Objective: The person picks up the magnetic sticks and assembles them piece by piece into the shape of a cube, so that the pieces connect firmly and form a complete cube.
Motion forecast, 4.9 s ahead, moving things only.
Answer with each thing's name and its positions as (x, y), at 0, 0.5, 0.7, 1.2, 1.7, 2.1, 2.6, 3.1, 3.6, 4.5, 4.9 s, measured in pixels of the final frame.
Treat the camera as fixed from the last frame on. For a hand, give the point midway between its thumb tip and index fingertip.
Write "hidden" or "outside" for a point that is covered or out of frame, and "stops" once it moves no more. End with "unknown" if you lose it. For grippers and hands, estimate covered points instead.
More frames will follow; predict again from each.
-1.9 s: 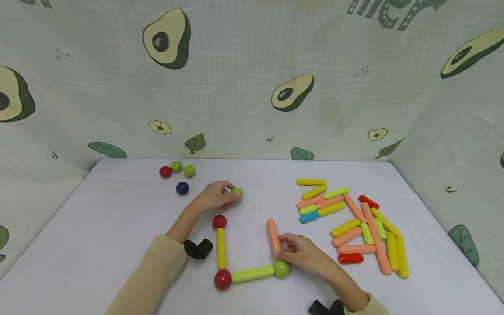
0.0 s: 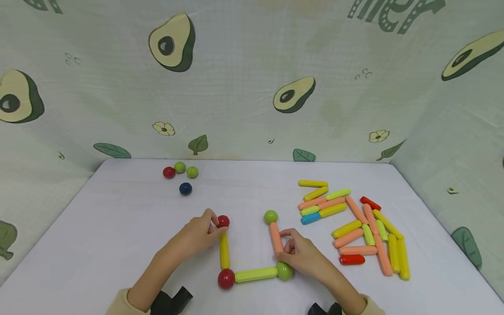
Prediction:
long yellow magnetic stick: (347, 229) (347, 229) (347, 229) (347, 229) (347, 229) (347, 229) (345, 228) (343, 227) (323, 213) (255, 213) (256, 216)
left hand: (224, 233) (228, 242) stops
right hand: (279, 249) (283, 249) (283, 248) (292, 242) (339, 223) (355, 223) (350, 227) (347, 230) (328, 220) (267, 218) (267, 220)

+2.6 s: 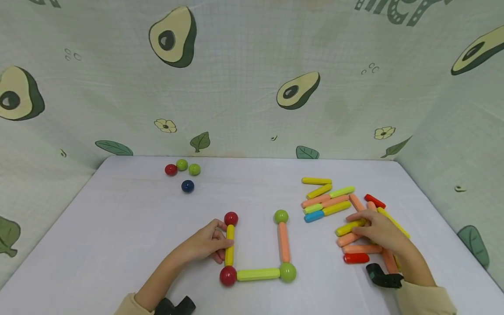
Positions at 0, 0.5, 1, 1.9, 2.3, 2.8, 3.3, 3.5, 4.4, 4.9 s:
long yellow magnetic stick: (350, 227) (348, 226) (328, 213) (257, 212) (258, 214) (257, 214) (256, 216) stops
right hand: (354, 226) (351, 229) (332, 219) (270, 216) (270, 219) (268, 219) (267, 220) (270, 221) (273, 219) (302, 208)

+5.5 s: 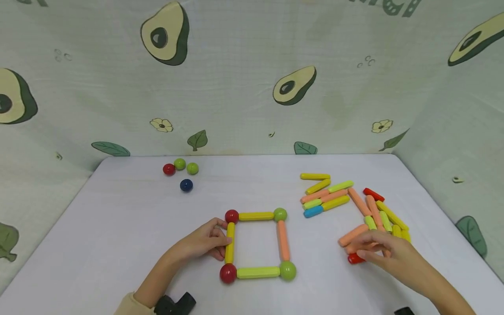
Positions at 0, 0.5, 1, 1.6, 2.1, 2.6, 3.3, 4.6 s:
short red magnetic stick: (357, 258) (360, 259) (357, 262) (303, 234) (259, 226) (244, 219) stops
right hand: (359, 251) (364, 263) (360, 268) (306, 242) (261, 235) (247, 229) (244, 229) (340, 241)

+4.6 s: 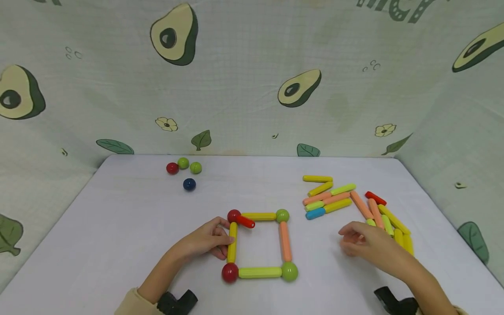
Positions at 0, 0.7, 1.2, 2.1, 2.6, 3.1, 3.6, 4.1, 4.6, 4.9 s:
long peach magnetic stick: (352, 252) (364, 251) (353, 245) (268, 235) (269, 234) (279, 236) (278, 232) (270, 245) (267, 241) (265, 241)
right hand: (342, 243) (364, 254) (350, 251) (269, 245) (270, 246) (279, 243) (278, 238) (266, 244) (259, 238) (258, 239)

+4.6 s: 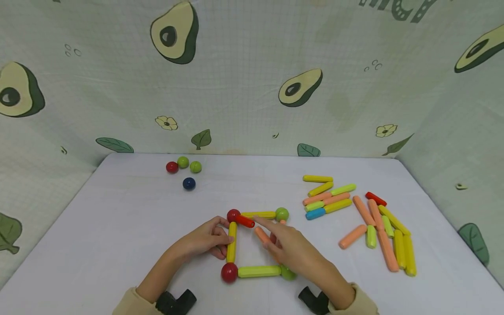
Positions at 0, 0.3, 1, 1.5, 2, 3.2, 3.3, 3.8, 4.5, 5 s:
green magnetic ball: (281, 214) (281, 214) (281, 214) (283, 207) (282, 195) stops
long yellow magnetic stick: (258, 214) (258, 214) (258, 214) (260, 208) (260, 195) stops
short red magnetic stick: (245, 221) (245, 223) (246, 227) (248, 219) (249, 205) stops
long peach magnetic stick: (267, 242) (265, 242) (266, 246) (267, 236) (267, 220) (275, 222) stops
long peach magnetic stick: (352, 236) (352, 236) (352, 236) (352, 236) (352, 236) (352, 236) (352, 236) (353, 238) (343, 233) (305, 220)
long peach magnetic stick: (282, 223) (282, 223) (282, 223) (285, 217) (284, 202) (285, 213) stops
long yellow magnetic stick: (232, 242) (232, 242) (232, 242) (236, 232) (237, 216) stops
long lime magnetic stick: (259, 271) (259, 271) (259, 271) (263, 260) (264, 241) stops
red magnetic ball: (233, 216) (233, 216) (233, 216) (236, 207) (238, 195) stops
red magnetic ball: (229, 272) (229, 272) (229, 272) (234, 260) (236, 240) stops
green magnetic ball: (288, 273) (288, 273) (288, 273) (289, 264) (289, 243) (290, 238) stops
left hand: (234, 238) (234, 238) (234, 237) (236, 232) (238, 219) stops
right hand: (259, 238) (258, 239) (260, 248) (264, 238) (265, 220) (358, 227) (363, 234) (360, 246) (345, 235) (306, 226)

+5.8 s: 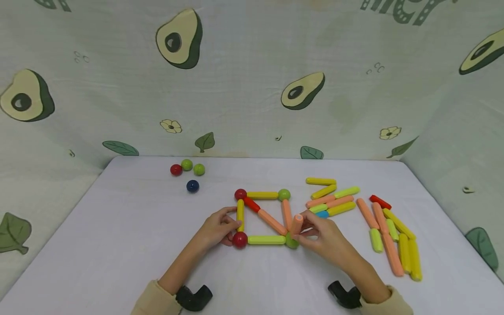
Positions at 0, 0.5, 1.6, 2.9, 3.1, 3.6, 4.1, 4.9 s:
long peach magnetic stick: (272, 222) (272, 222) (272, 222) (272, 222) (272, 222) (272, 222) (268, 226) (262, 231)
long peach magnetic stick: (296, 226) (297, 225) (298, 226) (296, 226) (297, 229) (296, 231) (288, 237) (276, 245)
dark blue magnetic ball: (193, 186) (193, 186) (193, 185) (297, 210) (301, 213) (301, 215) (292, 219) (274, 228)
long lime magnetic stick: (267, 240) (267, 240) (267, 240) (267, 240) (267, 240) (267, 240) (275, 248) (264, 251)
green magnetic ball: (292, 241) (292, 241) (292, 241) (292, 241) (292, 241) (292, 241) (284, 249) (273, 255)
left hand: (240, 219) (234, 216) (189, 187) (299, 213) (304, 217) (304, 218) (294, 221) (275, 230)
right hand: (295, 236) (296, 237) (295, 237) (295, 233) (295, 232) (295, 234) (287, 252) (280, 206)

